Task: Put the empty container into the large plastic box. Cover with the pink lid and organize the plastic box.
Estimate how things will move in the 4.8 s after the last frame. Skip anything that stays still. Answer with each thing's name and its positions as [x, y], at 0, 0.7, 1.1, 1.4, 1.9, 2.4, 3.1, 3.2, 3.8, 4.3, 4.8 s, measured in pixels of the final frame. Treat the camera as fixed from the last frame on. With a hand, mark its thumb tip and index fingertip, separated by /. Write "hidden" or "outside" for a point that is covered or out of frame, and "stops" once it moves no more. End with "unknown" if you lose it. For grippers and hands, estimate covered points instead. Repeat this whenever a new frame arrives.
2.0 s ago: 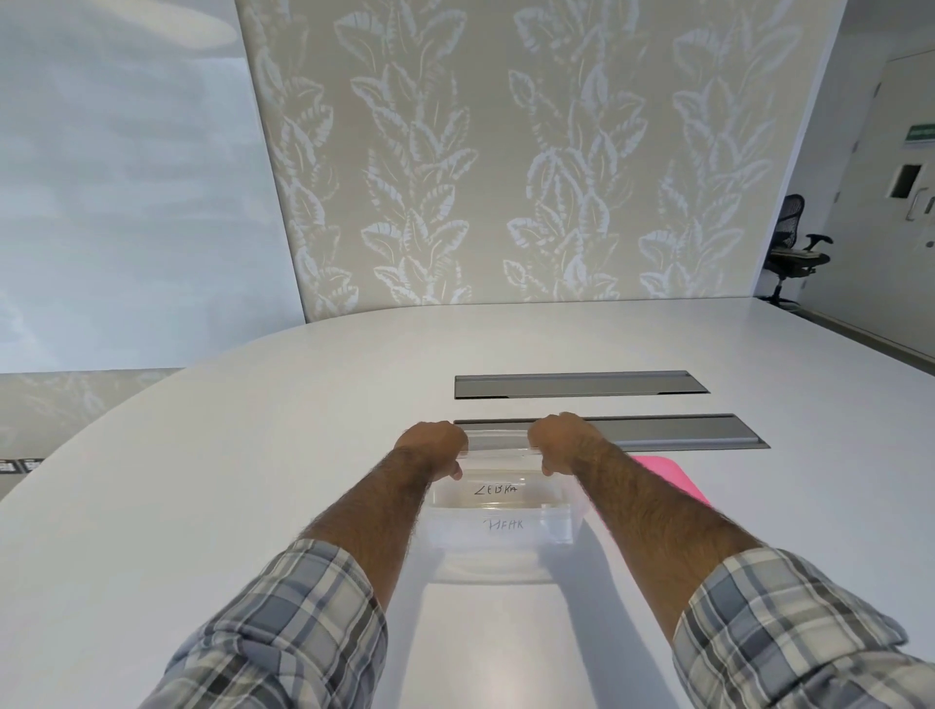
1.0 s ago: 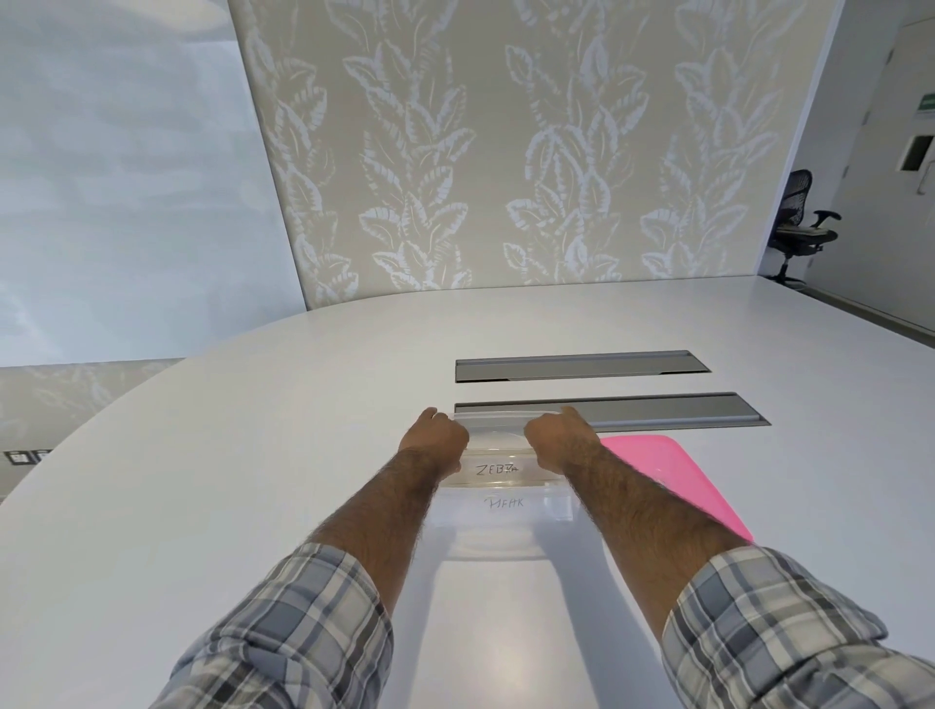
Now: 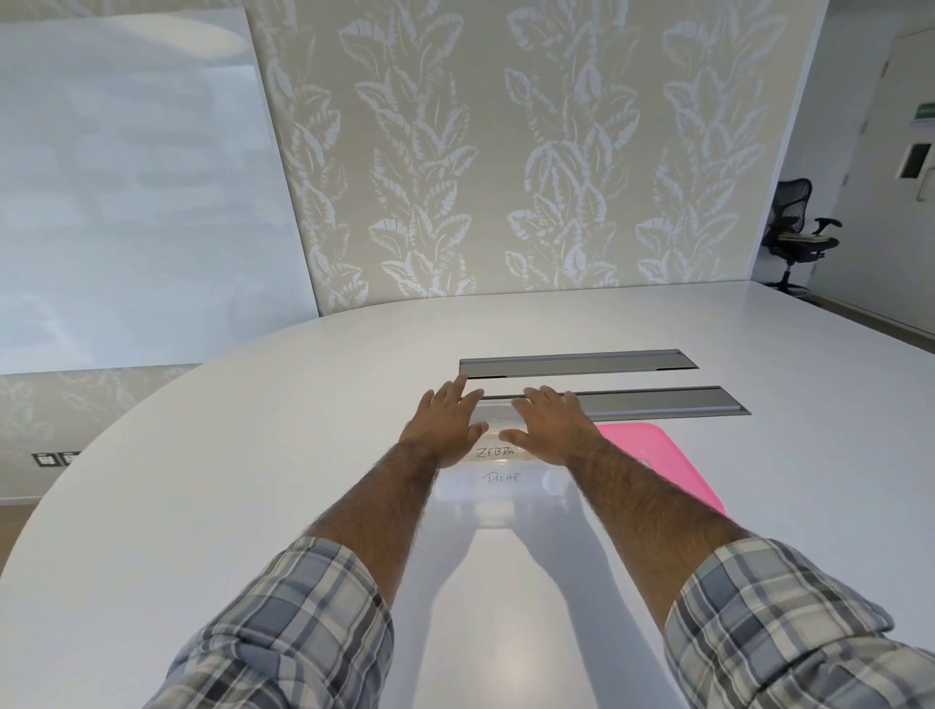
pink plastic lid: [654, 463] [654, 463] [654, 463] [654, 463] [645, 474] [645, 472] [664, 459] [663, 450] [605, 407] [519, 385] [476, 383]
left hand: [482, 422]/[476, 388] [531, 452]/[521, 401] [607, 458]/[604, 417] [643, 467]/[621, 439] [649, 486]/[617, 464] [631, 478]/[612, 464] [648, 470]/[628, 454] [647, 465]/[629, 440] [572, 427]/[571, 400] [458, 406]/[416, 420] [433, 443]/[418, 416]
right hand: [504, 431]/[519, 402] [562, 467]/[583, 414] [631, 455]/[646, 407] [670, 459]/[683, 419] [676, 478]/[694, 465] [681, 482]/[693, 470] [692, 453]/[716, 440] [687, 445]/[717, 432] [665, 411]/[664, 409] [562, 394]/[558, 392] [505, 401]/[514, 392]

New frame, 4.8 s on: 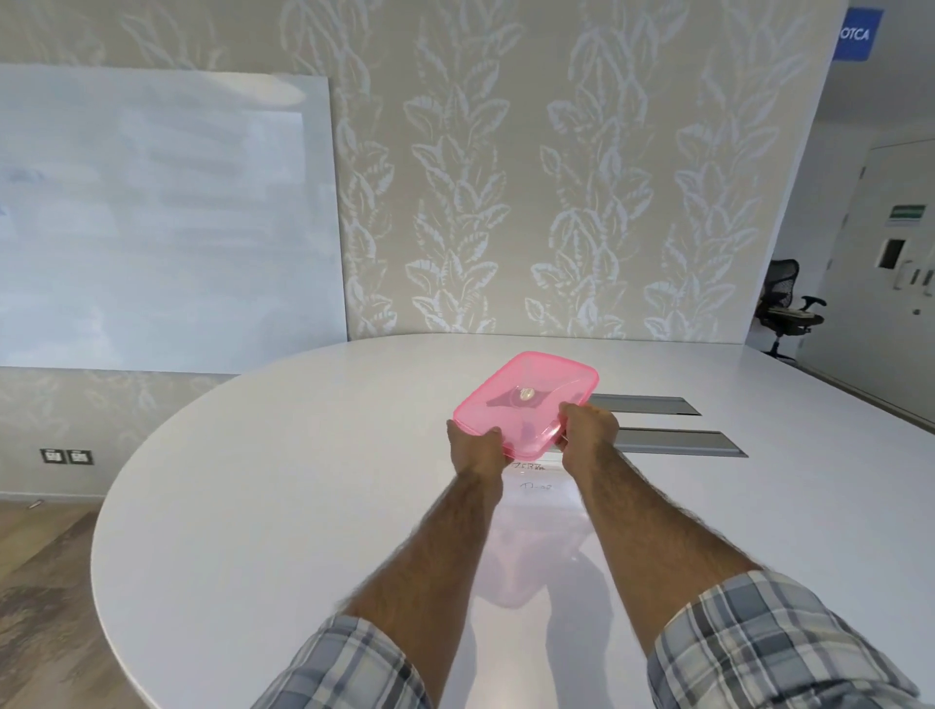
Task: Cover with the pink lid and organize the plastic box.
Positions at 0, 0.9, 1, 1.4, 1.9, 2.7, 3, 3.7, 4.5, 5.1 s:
pink plastic lid: [526, 401] [522, 422] [526, 430] [530, 435] [525, 441] [529, 450] stops
left hand: [496, 443]/[481, 421] [463, 428]/[452, 403] [466, 431]/[458, 406] [470, 425]/[464, 407] [467, 431]/[462, 417] [477, 434]/[470, 430] [473, 432]/[469, 433] [475, 421]/[470, 433] [478, 413]/[475, 426] [481, 412]/[477, 428]
right hand: [556, 414]/[562, 408] [581, 422]/[589, 425] [579, 424]/[592, 432] [582, 424]/[596, 429] [575, 431]/[590, 436] [590, 441]/[595, 444] [593, 442]/[595, 444] [594, 439]/[590, 442] [577, 419]/[588, 429] [582, 423]/[595, 428]

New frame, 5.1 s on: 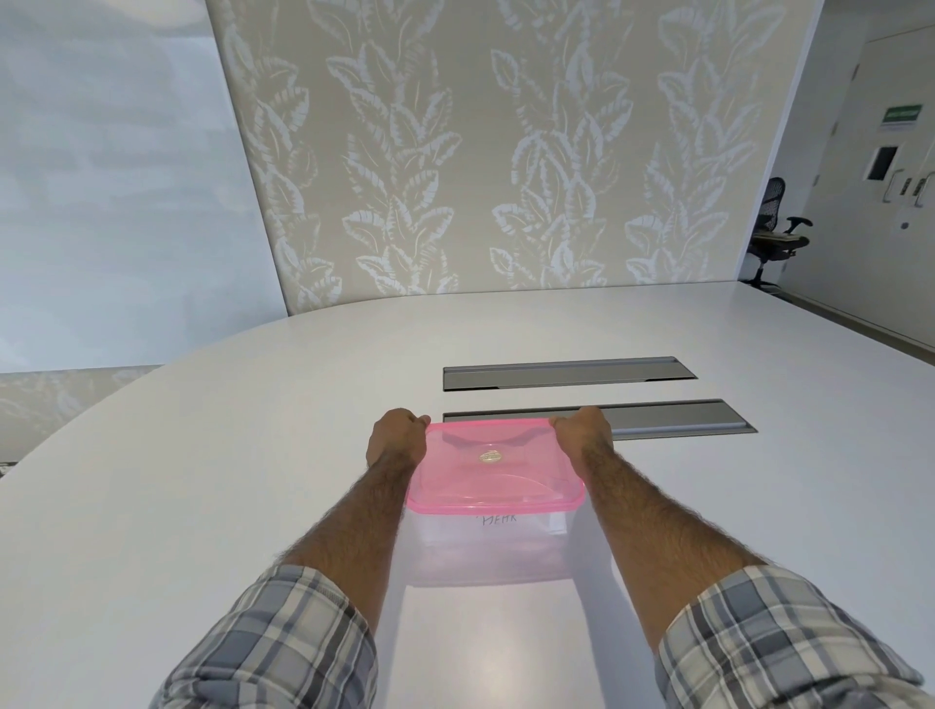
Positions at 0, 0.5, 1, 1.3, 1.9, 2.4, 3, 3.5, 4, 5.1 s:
left hand: [422, 419]/[418, 439] [428, 412]/[416, 438] [432, 414]/[420, 437] [429, 412]/[415, 437] [428, 413]/[417, 436] [436, 405]/[418, 441] [430, 418]/[419, 442] [468, 429]/[433, 419] [478, 448]/[429, 423] [480, 450]/[432, 424]
right hand: [554, 421]/[571, 424] [557, 425]/[566, 427] [552, 423]/[556, 431] [535, 414]/[563, 420] [537, 413]/[556, 422] [537, 412]/[553, 422] [536, 409]/[555, 418] [540, 412]/[553, 421] [544, 415]/[545, 427] [555, 417]/[567, 438]

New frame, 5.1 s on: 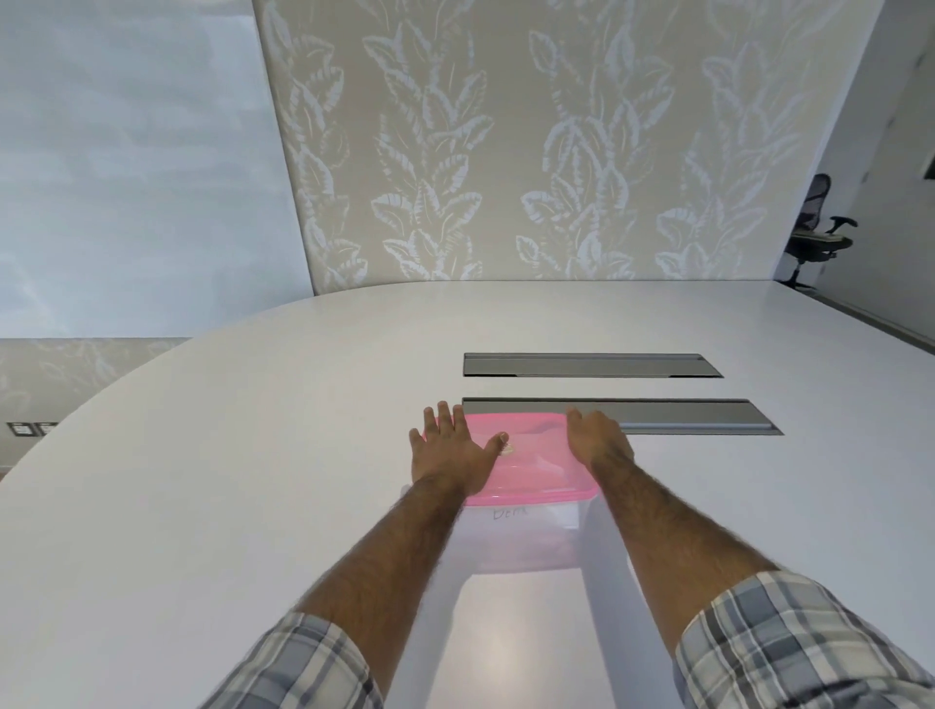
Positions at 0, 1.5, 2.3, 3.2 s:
left hand: [498, 434]/[452, 406] [496, 440]/[448, 409] [431, 435]/[419, 453] [475, 417]/[447, 393]
right hand: [575, 406]/[585, 428] [513, 434]/[557, 411] [590, 438]/[593, 456] [525, 414]/[555, 395]

